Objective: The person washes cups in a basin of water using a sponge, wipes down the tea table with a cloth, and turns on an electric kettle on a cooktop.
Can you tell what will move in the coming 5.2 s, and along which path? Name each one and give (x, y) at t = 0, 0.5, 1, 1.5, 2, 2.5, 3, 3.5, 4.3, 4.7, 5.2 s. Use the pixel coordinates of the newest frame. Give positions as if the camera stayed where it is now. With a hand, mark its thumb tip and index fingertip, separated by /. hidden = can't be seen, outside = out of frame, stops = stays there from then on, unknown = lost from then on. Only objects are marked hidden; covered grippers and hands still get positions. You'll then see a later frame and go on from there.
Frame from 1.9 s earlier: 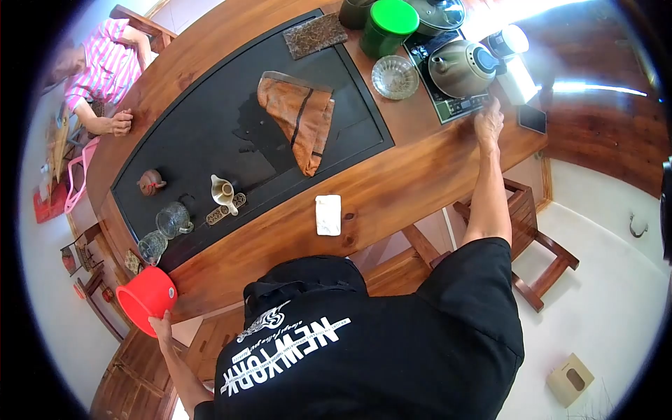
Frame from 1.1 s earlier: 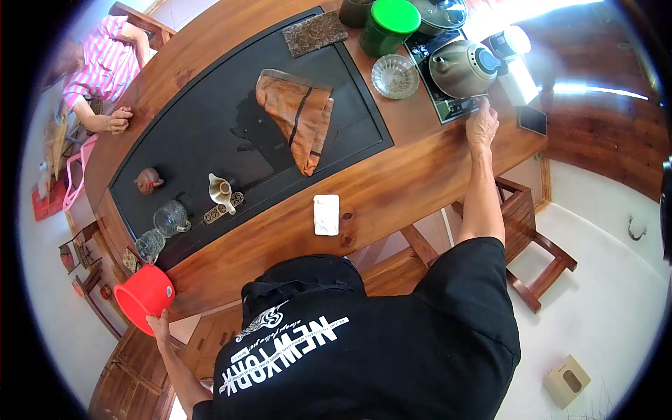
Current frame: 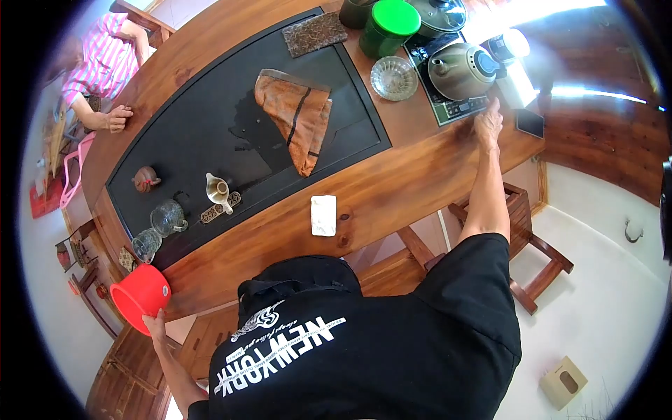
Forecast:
kettle lid: (484, 64) (484, 64) (484, 64) (484, 64) (484, 64) (484, 64) (484, 64) (484, 64) (501, 60) stops
right hand: (484, 113)/(494, 98) (486, 112)/(495, 95) (484, 112)/(493, 96) (482, 117)/(488, 101) (475, 116)/(481, 99) (477, 114)/(477, 101) (503, 93)/(506, 90) (498, 67)/(502, 62) (505, 63)/(498, 63) stops

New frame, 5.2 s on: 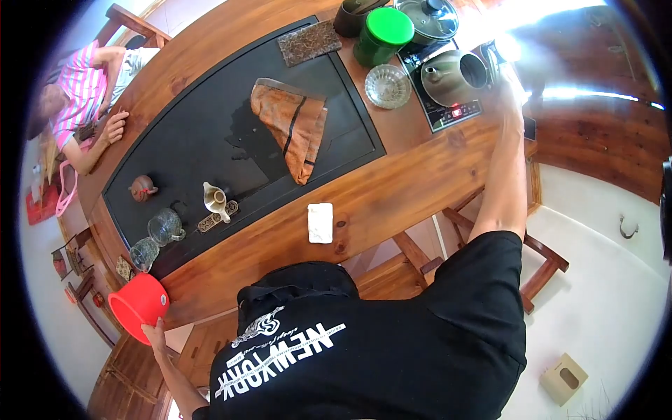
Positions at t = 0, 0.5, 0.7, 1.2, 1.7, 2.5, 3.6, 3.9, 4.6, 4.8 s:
brown cloth: (292, 125) (292, 125) (292, 125) (292, 125) (292, 125) (288, 122) (256, 148) (264, 160) (271, 159) (274, 160)
right hand: (493, 69)/(489, 72) (492, 67)/(491, 68) (495, 66)/(493, 66) (504, 65)/(498, 68) (431, 132)/(429, 133) (280, 124)/(280, 112) (252, 162)/(235, 160) (273, 176)/(257, 180) (306, 196)/(292, 187) (320, 216)/(312, 202)

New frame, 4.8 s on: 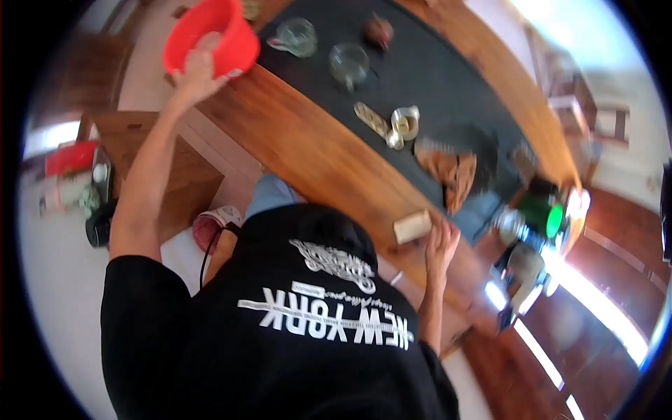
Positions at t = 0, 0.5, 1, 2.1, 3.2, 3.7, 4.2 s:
white sponge: (413, 227) (410, 225) (367, 169) (261, 131) hidden (201, 43) (195, 45)
white cup with pink flower: (209, 43) (209, 43) (209, 43) (221, 51) (217, 49) (195, 38) (179, 30)
left hand: (224, 75)/(209, 47) (224, 75)/(212, 50) (205, 77)/(209, 48) (221, 34)/(224, 36) (214, 34)/(222, 35) (185, 25)/(193, 31) (168, 26)/(186, 18)
right hand: (435, 229)/(443, 219) (411, 226)/(430, 227) (366, 166)/(378, 154) (257, 122)/(277, 117) (213, 43)/(228, 35) (186, 38)/(205, 34) (180, 35)/(184, 40)

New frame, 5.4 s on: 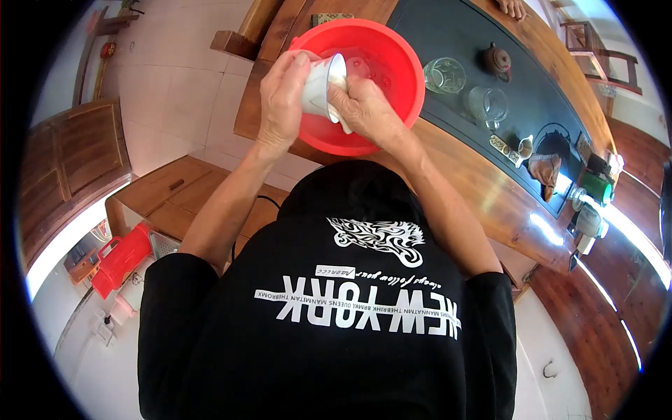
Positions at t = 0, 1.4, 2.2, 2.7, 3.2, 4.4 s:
white sponge: (338, 100) (351, 101) (370, 68) (382, 74) (366, 57) (356, 71)
white cup with pink flower: (322, 87) (338, 81) (338, 95) (335, 86) (349, 92) (338, 95)
left hand: (304, 59)/(318, 58) (339, 69)/(336, 57) (318, 62)/(349, 73) (317, 67)/(345, 63) (348, 85)/(358, 79) (318, 62)/(343, 62)
right hand: (321, 89)/(328, 99) (332, 84)/(342, 96) (367, 63)/(379, 74) (386, 63)/(376, 60) (366, 48)/(372, 60) (357, 63)/(357, 62)

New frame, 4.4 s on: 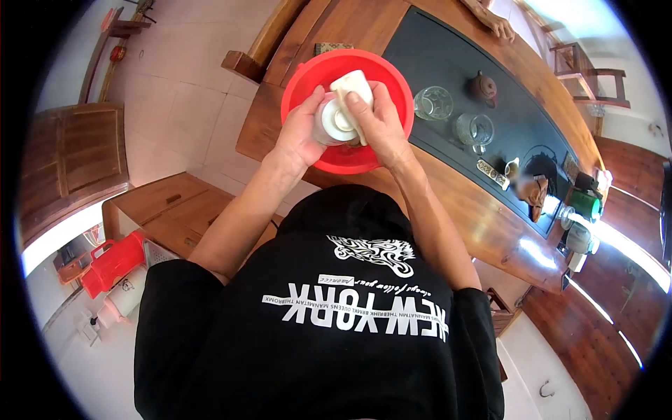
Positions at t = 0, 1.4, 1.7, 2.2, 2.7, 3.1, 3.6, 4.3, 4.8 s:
white cup with pink flower: (336, 119) (346, 98) (349, 96) (341, 96) (338, 98) (340, 98) (345, 133) (323, 106) (337, 122)
left hand: (320, 88)/(342, 89) (343, 114)/(343, 117) (344, 117)/(343, 120) (341, 122)/(346, 116) (334, 123)/(345, 115) (342, 118)/(346, 116) (343, 126)/(335, 130) (302, 77)/(328, 80) (321, 87)/(347, 93)
right hand: (354, 89)/(354, 89) (376, 95)/(378, 91) (378, 100)/(377, 94) (379, 102)/(381, 102) (375, 108)/(378, 106) (375, 108)/(378, 106) (380, 98)/(381, 96) (356, 139)/(352, 121) (355, 131)/(349, 128)

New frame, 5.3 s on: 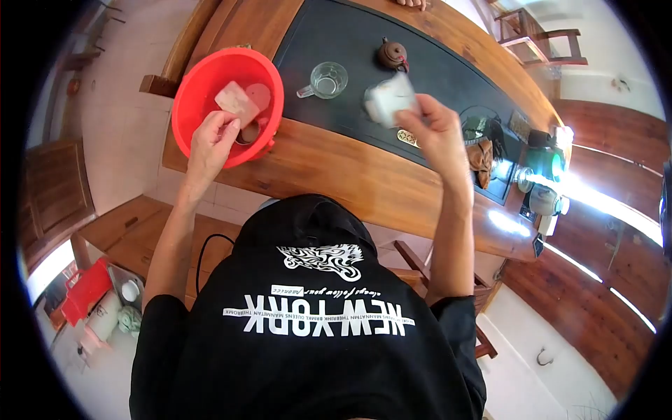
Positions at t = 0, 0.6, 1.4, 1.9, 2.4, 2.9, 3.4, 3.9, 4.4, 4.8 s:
white sponge: (237, 103) (239, 96) (236, 107) (249, 113) (229, 107) (235, 97) (241, 88) (247, 79) (211, 105) (209, 92)
white cup with pink flower: (391, 101) (436, 90) stops
small metal strainer cup: (248, 132) (248, 132) (248, 132) (248, 132) (248, 132) (248, 132) (248, 132) (232, 114) (220, 92) (214, 115)
left hand: (235, 123)/(235, 121) (237, 122)/(235, 121) (238, 123)/(235, 122) (234, 115)/(236, 94) (233, 113)/(237, 106) (239, 135)/(246, 129) (242, 117)/(245, 110) (219, 113)/(231, 106) (215, 99)/(232, 108) (214, 100)/(229, 105)
right hand: (399, 115)/(397, 111) (434, 102)/(433, 102) (430, 102)/(431, 86) (370, 101)/(365, 86) (231, 98)/(221, 75) (249, 94)/(242, 69) (245, 87)/(239, 64) (260, 78)/(262, 60) (214, 112)/(223, 88) (207, 95)/(218, 75)

